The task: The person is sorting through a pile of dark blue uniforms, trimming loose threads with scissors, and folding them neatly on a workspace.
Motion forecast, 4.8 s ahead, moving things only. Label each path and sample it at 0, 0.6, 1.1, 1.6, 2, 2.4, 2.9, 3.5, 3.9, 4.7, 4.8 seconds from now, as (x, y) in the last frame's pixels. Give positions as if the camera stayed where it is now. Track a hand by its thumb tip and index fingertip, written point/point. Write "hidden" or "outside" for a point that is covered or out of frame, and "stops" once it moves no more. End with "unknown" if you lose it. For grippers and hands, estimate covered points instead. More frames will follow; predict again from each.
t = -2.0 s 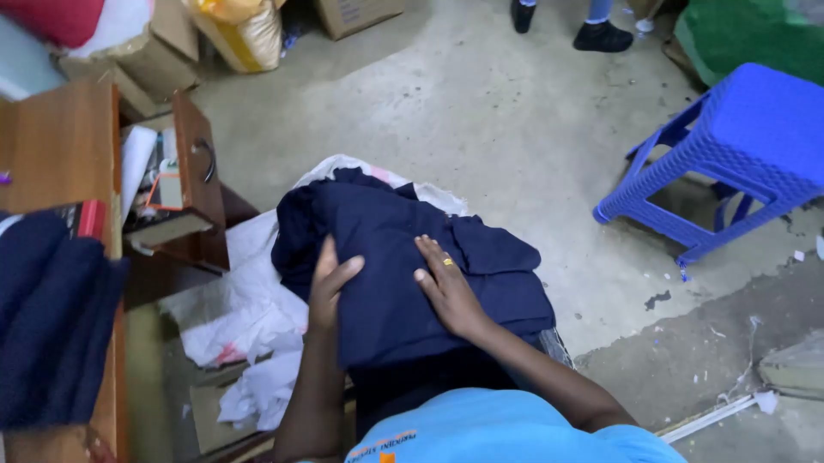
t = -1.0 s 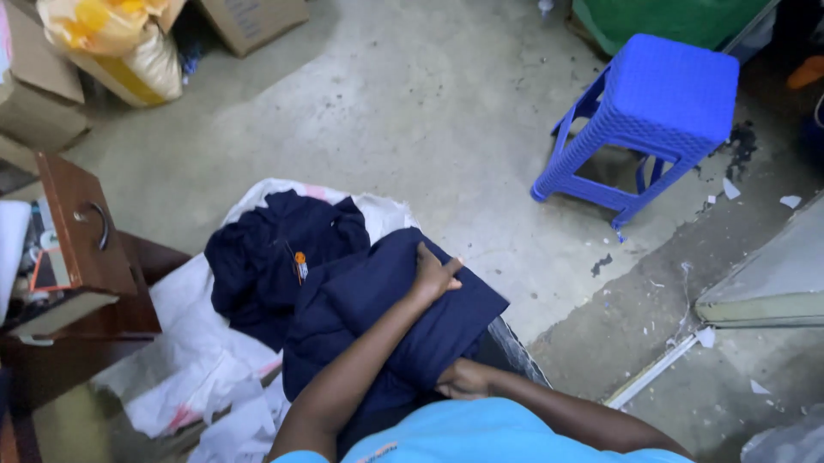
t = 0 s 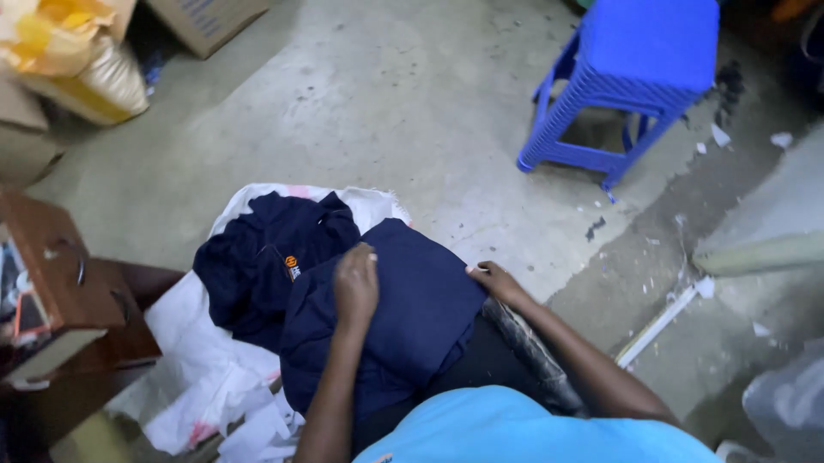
navy T-shirt with orange logo: (415, 293) (397, 283) (359, 298) (372, 327) (269, 355) (227, 368) stops
crumpled navy T-shirt with orange logo: (286, 261) (286, 261) (286, 261) (286, 261) (286, 261) (286, 261) (286, 261) (284, 217) (341, 219) (283, 233) (277, 240)
left hand: (374, 256)/(373, 249) (431, 290)/(420, 245) (258, 310)/(254, 312) (293, 391)/(288, 354) (221, 400)/(214, 398) (196, 376)/(175, 396) (262, 305)/(259, 310) (308, 243)/(322, 245) (264, 251)/(269, 244) (302, 234)/(310, 236) (298, 243)/(303, 253)
right hand: (464, 268)/(476, 264) (448, 241)/(446, 235) (401, 268)/(387, 246) (337, 294)/(336, 284) (304, 291)/(310, 297) (312, 285)/(317, 294) (305, 287)/(311, 297) (322, 217)/(315, 232) (349, 231)/(349, 224) (293, 228)/(300, 208) (290, 235)/(295, 215)

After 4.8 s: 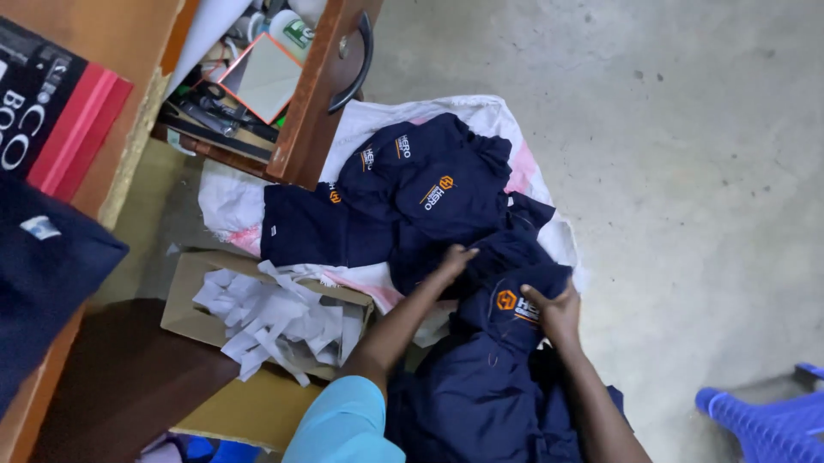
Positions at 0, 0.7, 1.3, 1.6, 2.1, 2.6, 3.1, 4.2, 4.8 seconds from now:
navy T-shirt with orange logo: (305, 225) (305, 225) (305, 225) (305, 225) (305, 225) (310, 222) (370, 188) (352, 230) (352, 230)
navy T-shirt with orange logo: (483, 405) (483, 405) (483, 405) (483, 405) (483, 405) (483, 405) (483, 405) (483, 405) (495, 444)
crumpled navy T-shirt with orange logo: (518, 300) (542, 288) (540, 296) stops
crumpled navy T-shirt with orange logo: (448, 195) (504, 222) (575, 430) stops
crumpled navy T-shirt with orange logo: (390, 157) (390, 157) (415, 152) (426, 146) (453, 162) (467, 439) stops
left hand: (487, 242)/(478, 253) (508, 277)/(507, 276) (387, 163)/(372, 175) (432, 180)/(431, 187) (462, 231)/(470, 227) (331, 221)/(326, 238) (347, 206)/(339, 188) (314, 210)/(305, 198) (466, 419)/(484, 403)
right hand: (519, 285)/(545, 266) (520, 277)/(539, 251) (513, 256)/(521, 245) (508, 255)/(514, 243) (495, 261)/(505, 245) (491, 254)/(495, 245) (491, 250)/(496, 242) (492, 246)/(497, 241) outside/(556, 459)

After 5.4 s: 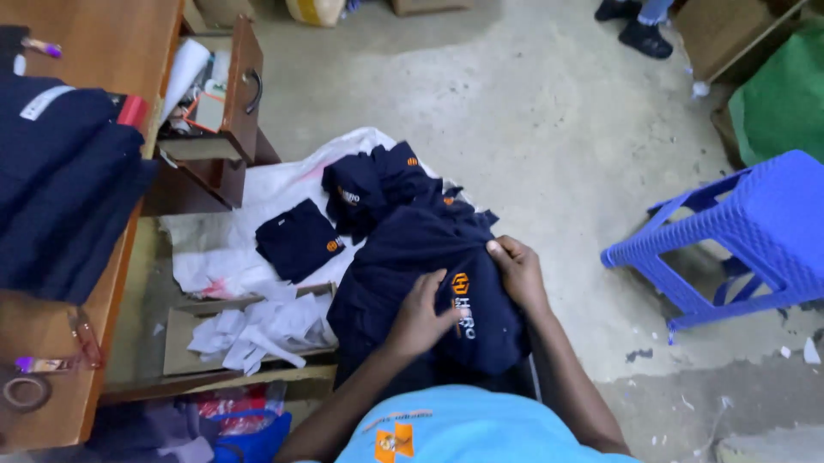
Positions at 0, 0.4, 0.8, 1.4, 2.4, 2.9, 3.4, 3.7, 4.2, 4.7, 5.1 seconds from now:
navy T-shirt with orange logo: (431, 289) (431, 285) (429, 285) (418, 284) (441, 261) (447, 273) (447, 263) (449, 258) (456, 265) (452, 278) (448, 271)
white embroidery backing sheet: hidden hidden hidden hidden hidden hidden hidden hidden hidden (454, 287) (470, 252)
left hand: (465, 313)/(445, 270) (428, 300)/(431, 296) (452, 293)/(449, 284) (394, 315)/(404, 291) (393, 259)/(397, 243) (434, 286)/(440, 268) (449, 293)/(454, 284) (471, 321)/(479, 305) (480, 328)/(488, 318) (402, 258)/(404, 244) (482, 306)/(476, 290)
right hand: (489, 245)/(484, 251) (498, 292)/(514, 290) (488, 285)/(493, 282) (434, 291)/(437, 288) (462, 280)/(470, 283) (484, 314)/(481, 310) (454, 310)/(447, 314) (453, 295)/(449, 294) (452, 306)/(448, 300) (487, 298)/(492, 312) (500, 247)/(493, 249)

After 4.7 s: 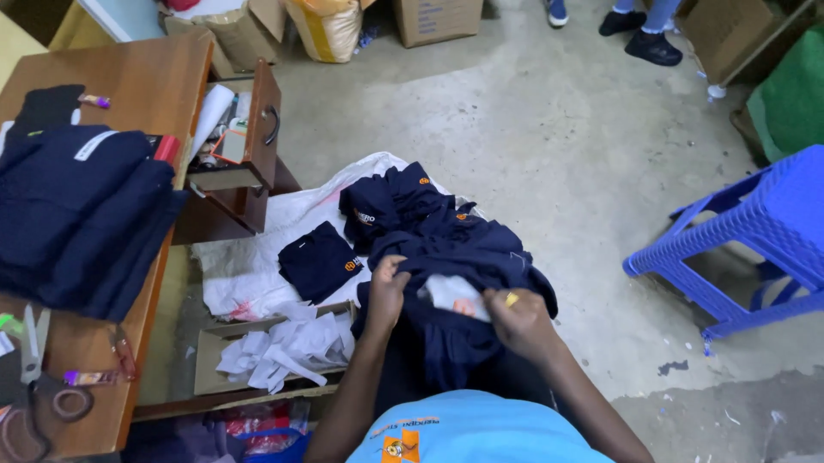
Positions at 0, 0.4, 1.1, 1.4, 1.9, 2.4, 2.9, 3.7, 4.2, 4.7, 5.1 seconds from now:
navy T-shirt with orange logo: (457, 289) (454, 282) (450, 271) (441, 278) (433, 286) (443, 279) (438, 281) (430, 293) (429, 282) (430, 281) (428, 275)
large black-handled scissors: (32, 373) (32, 373) (32, 373) (32, 373) (32, 373) (32, 373) (26, 375) (281, 379) (388, 379) (409, 354) (409, 350)
white embroidery backing sheet: (453, 295) (468, 261) (461, 294) (473, 284) (469, 289) (492, 280) (479, 277) (481, 274) (491, 281) (484, 296) (479, 300)
left hand: (407, 272)/(408, 259) (483, 313)/(476, 297) (422, 301)/(427, 277) (453, 326)/(458, 305) (431, 339)/(439, 324) (344, 323)/(342, 310) (72, 395)/(25, 415) (308, 379)/(309, 365) (379, 418)/(376, 413) (396, 400)/(393, 396) (405, 394)/(400, 390)
right hand: (486, 304)/(492, 318) (497, 254)/(491, 257) (487, 304)/(494, 297) (460, 318)/(464, 324) (454, 284)/(459, 274) (492, 310)/(469, 300) (462, 305)/(463, 296) (447, 292)/(458, 280) (475, 290)/(478, 274) (462, 320)/(467, 311) (453, 327)/(456, 317)

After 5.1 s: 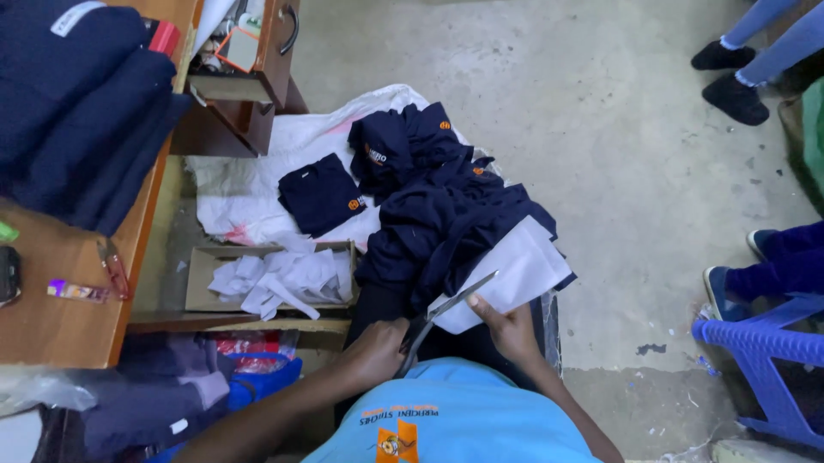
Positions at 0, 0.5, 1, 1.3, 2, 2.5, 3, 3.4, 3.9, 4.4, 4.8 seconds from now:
navy T-shirt with orange logo: (453, 238) (459, 240) (455, 239) (465, 232) (473, 243) (475, 243) (470, 244) (467, 241) (464, 246) (455, 241) (469, 246)
large black-handled scissors: (427, 319) (437, 310) (448, 301) (439, 289) (425, 302) (431, 308) (438, 308) (429, 307) (429, 280) (411, 240) (428, 201)
white embroidery backing sheet: (505, 274) (496, 285) (487, 293) (489, 295) (517, 292) (501, 304) (490, 304) (486, 304) (496, 282) (487, 279) (475, 278)
left hand: (409, 353)/(405, 349) (425, 350)/(422, 342) (439, 338)/(435, 329) (413, 317)/(407, 318) (382, 327)/(390, 317) (386, 336)/(391, 326) (393, 337)/(398, 328) (387, 334)/(382, 337) (445, 331)/(439, 312) (441, 281)/(438, 266) (436, 247)/(438, 233)
right hand: (472, 298)/(475, 287) (464, 311)/(471, 291) (463, 316)/(466, 293) (484, 299)/(488, 267) (522, 289)/(537, 310) (508, 305)/(499, 311) (494, 308)/(490, 311) (482, 313)/(497, 331) (535, 253)/(540, 237) (534, 249)/(536, 252) (535, 288)/(515, 272)

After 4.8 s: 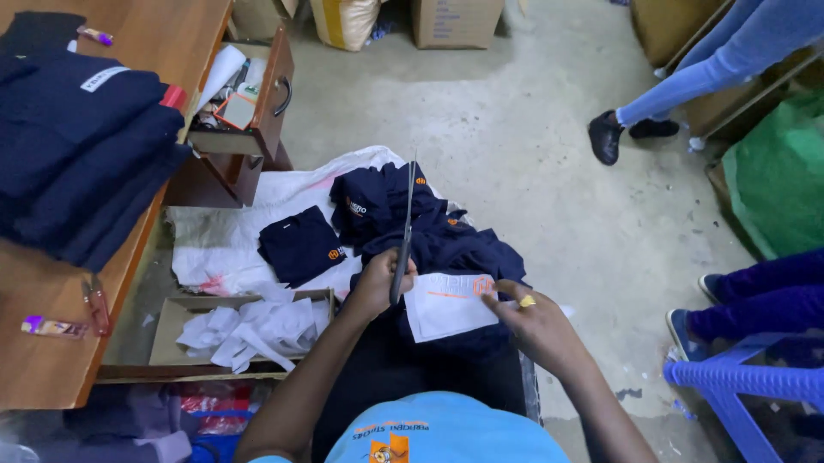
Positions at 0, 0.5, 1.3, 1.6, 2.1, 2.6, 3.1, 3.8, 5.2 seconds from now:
large black-handled scissors: (407, 235) (401, 231) (363, 382) (376, 367) (389, 360) (389, 361) (395, 329) (377, 333) (165, 294)
white embroidery backing sheet: (451, 306) (443, 293) (442, 295) (435, 303) (433, 319) (429, 323) (422, 332) (424, 342) (420, 355)
left hand: (414, 280)/(416, 266) (417, 269)/(411, 261) (345, 418)/(336, 423) (365, 407)/(361, 406) (384, 402)/(373, 400) (393, 391)/(377, 398) (374, 378)/(365, 370) (344, 355)/(335, 345) (179, 338)/(152, 336)
right hand: (505, 312)/(486, 297) (469, 313)/(479, 313) (431, 286)/(442, 301) (421, 298)/(439, 315) (419, 329)/(417, 315) (411, 345)/(416, 323) (409, 335)/(410, 319) (417, 326)/(422, 313) (425, 349)/(424, 338)

